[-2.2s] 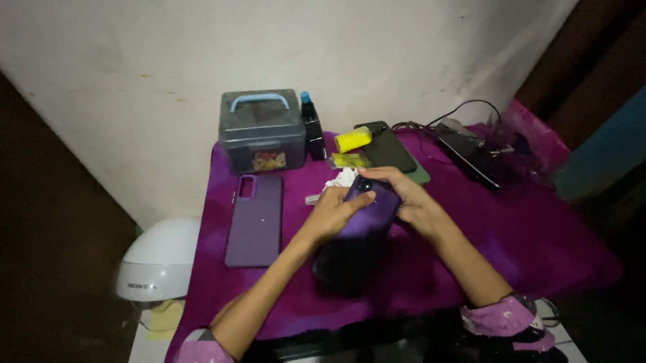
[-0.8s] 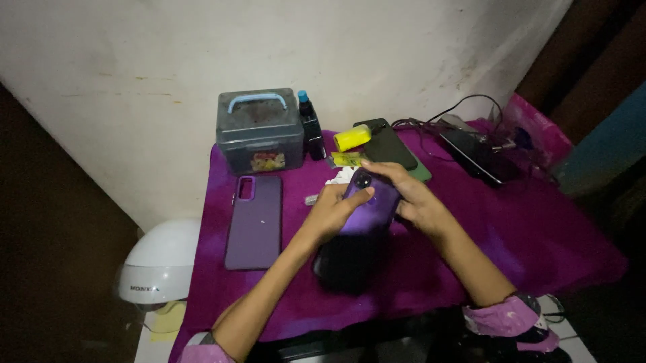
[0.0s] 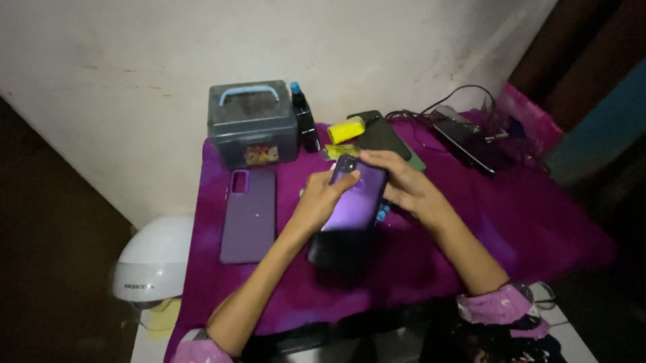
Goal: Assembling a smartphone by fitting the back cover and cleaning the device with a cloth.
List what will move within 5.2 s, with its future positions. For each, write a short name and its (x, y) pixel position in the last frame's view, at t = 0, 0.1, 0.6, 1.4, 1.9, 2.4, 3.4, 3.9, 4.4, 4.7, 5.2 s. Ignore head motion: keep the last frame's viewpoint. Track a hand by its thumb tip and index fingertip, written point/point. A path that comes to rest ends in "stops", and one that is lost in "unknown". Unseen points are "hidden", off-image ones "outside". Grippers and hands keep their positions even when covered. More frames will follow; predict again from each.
purple gradient smartphone: (349, 210) (353, 215) (352, 212) (350, 208) (347, 202) (341, 193) (329, 195) (326, 195) (324, 195) (320, 190) (329, 189)
left hand: (358, 178)/(350, 195) (364, 183)/(354, 199) (362, 180)/(353, 197) (360, 174)/(347, 194) (350, 167)/(344, 187) (337, 157)/(333, 178) (331, 156)/(336, 168) (332, 156)/(328, 168) (326, 157)/(324, 167) (314, 152)/(316, 163) (316, 147)/(326, 163)
right hand: (373, 198)/(364, 159) (364, 165)/(359, 167) (364, 160)/(357, 162) (360, 156)/(352, 155) (358, 143)/(356, 157) (345, 154)/(347, 161) (348, 188)/(346, 180) (339, 200)/(351, 210) (343, 237)/(340, 239) (339, 250)/(339, 250) (324, 236)/(328, 246)

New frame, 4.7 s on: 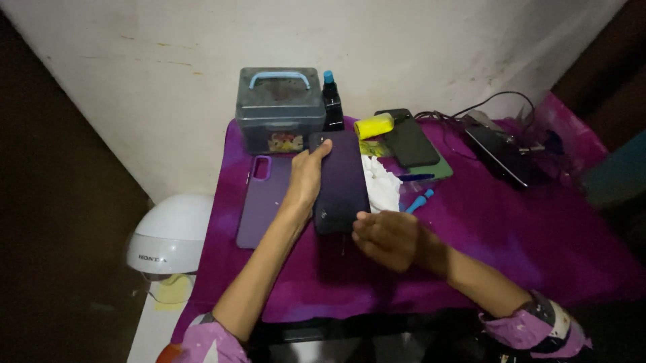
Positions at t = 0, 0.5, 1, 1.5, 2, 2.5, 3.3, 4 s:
purple gradient smartphone: (339, 182) (349, 181) (372, 173) (370, 164) (368, 176) (368, 183) (390, 152) (541, 122)
left hand: (337, 142)/(337, 154) (340, 137)/(347, 154) (342, 150)/(346, 172) (337, 147)/(345, 160) (344, 143)/(347, 174) (346, 152)/(346, 180) (368, 156)/(365, 188) (446, 166)/(445, 185)
right hand: (354, 244)/(354, 245) (341, 228)/(343, 239) (339, 248)/(346, 238) (377, 157)/(375, 158) (367, 162)/(371, 167) (365, 160)/(364, 166) (388, 147)/(381, 133) (528, 135)/(539, 134)

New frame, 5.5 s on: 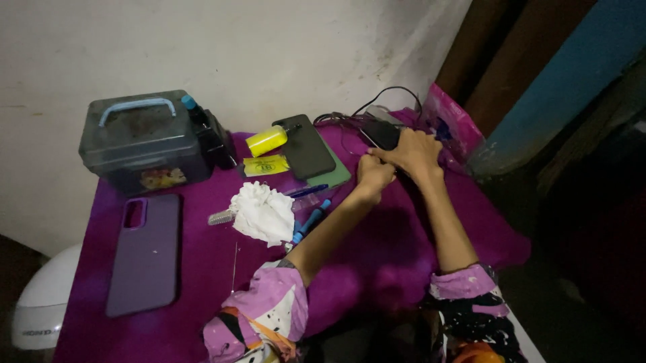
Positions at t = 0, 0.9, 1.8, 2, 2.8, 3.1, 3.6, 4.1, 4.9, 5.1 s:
purple gradient smartphone: (392, 141) (401, 136) (405, 137) (405, 138) (397, 160) stops
dark blue smartphone: (382, 148) (384, 157) (267, 197) (252, 199) (252, 208) (240, 208) (228, 215) (209, 207) (186, 208) (190, 208)
crumpled white cloth: (263, 212) (263, 212) (263, 212) (263, 212) (263, 212) (263, 212) (263, 212) (268, 222) (243, 189) (243, 189)
left hand: (387, 169)/(389, 165) (403, 176)/(383, 160) (277, 187)/(279, 186) (259, 188)/(266, 182) (258, 196)/(262, 202) (260, 187)/(258, 175) (256, 198)/(257, 189) (209, 199)/(243, 183) (170, 206)/(221, 171) (171, 206)/(223, 170)
right hand: (372, 150)/(403, 146) (383, 134)/(403, 144) (380, 143)/(422, 140) (380, 146)/(421, 140) (294, 209)/(269, 167) (255, 208)/(247, 191) (242, 204)/(240, 166) (281, 230)/(268, 191) (301, 238)/(301, 218) (303, 249)/(293, 227)

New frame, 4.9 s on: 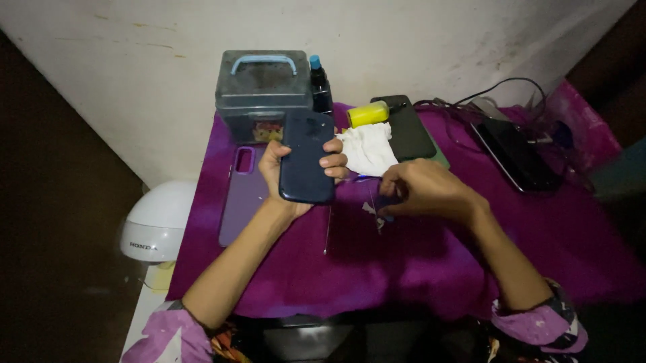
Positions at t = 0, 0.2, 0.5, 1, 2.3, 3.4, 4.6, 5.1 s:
dark blue smartphone: (307, 157) (309, 159) (311, 157) (315, 159) (332, 167) (334, 172) stops
small blue pry pick: (384, 203) (386, 209) (386, 210) hidden (360, 188) (361, 192) (366, 195) (361, 196)
left hand: (284, 154)/(331, 132) (284, 155)/(333, 132) (288, 155)/(340, 131) (291, 156)/(352, 134) (314, 157)/(366, 146) (320, 153)/(371, 164) (334, 163)/(364, 163) (328, 160)/(373, 159)
right hand: (385, 214)/(388, 195) (387, 225)/(379, 203) (391, 224)/(377, 203) (374, 219)/(376, 215) (367, 199)/(362, 203) (370, 203)/(360, 205) (365, 206)/(368, 204) (362, 208)/(363, 204)

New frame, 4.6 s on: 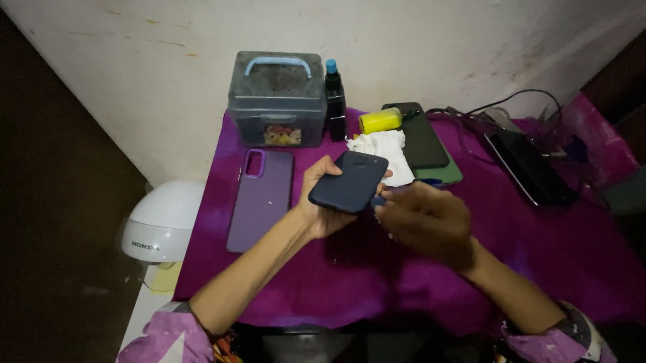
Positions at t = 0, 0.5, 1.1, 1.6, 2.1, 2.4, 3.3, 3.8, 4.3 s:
dark blue smartphone: (349, 182) (347, 179) (347, 184) (346, 187) (346, 185) (346, 183) (340, 177) (336, 176) (332, 174)
small blue pry pick: (378, 202) (374, 203) (376, 210) (373, 211) (374, 210) (373, 218) hidden hidden hidden
left hand: (346, 168)/(376, 169) (340, 165)/(384, 165) (341, 166)/(375, 172) (343, 167)/(375, 177) (343, 163)/(372, 174) (341, 162)/(375, 172) (343, 155)/(363, 166) (333, 150)/(353, 166) (322, 149)/(356, 170)
right hand: (378, 213)/(380, 211) (374, 214)/(376, 211) (386, 220)/(384, 215) (371, 226)/(370, 217) (371, 223)/(373, 210) (374, 231)/(377, 217) (364, 223)/(367, 221) (364, 221)/(369, 214) (364, 215)/(365, 210)

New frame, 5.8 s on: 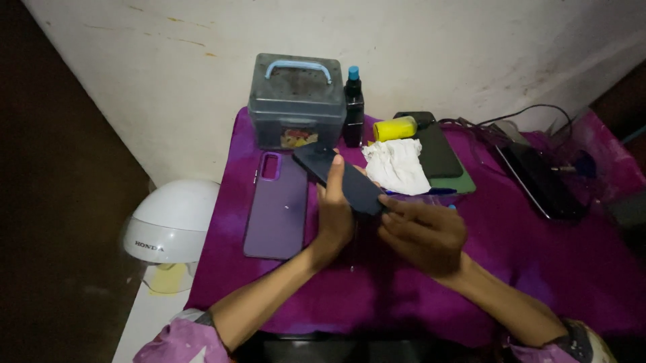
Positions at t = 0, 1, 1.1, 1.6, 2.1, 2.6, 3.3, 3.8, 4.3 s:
dark blue smartphone: (342, 180) (352, 182) (353, 185) (360, 187) (357, 188) (358, 192) (360, 199) (359, 196) (363, 201)
small blue pry pick: hidden (403, 198) (401, 200) (389, 213) (392, 218) (393, 217) (395, 224) (394, 220) (396, 227)
left hand: (339, 158)/(365, 174) (345, 155)/(379, 174) (347, 154)/(382, 174) (354, 149)/(390, 167) (351, 156)/(374, 179) (357, 168)/(370, 182) (356, 174)/(374, 189) (351, 176)/(364, 189) (364, 182)/(376, 193)
right hand: (379, 216)/(381, 209) (413, 203)/(408, 186) (408, 197)/(402, 190) (410, 217)/(395, 212) (408, 222)/(395, 218) (399, 222)/(388, 219) (396, 229)/(388, 230) (396, 222)/(388, 223) (403, 221)/(398, 223)

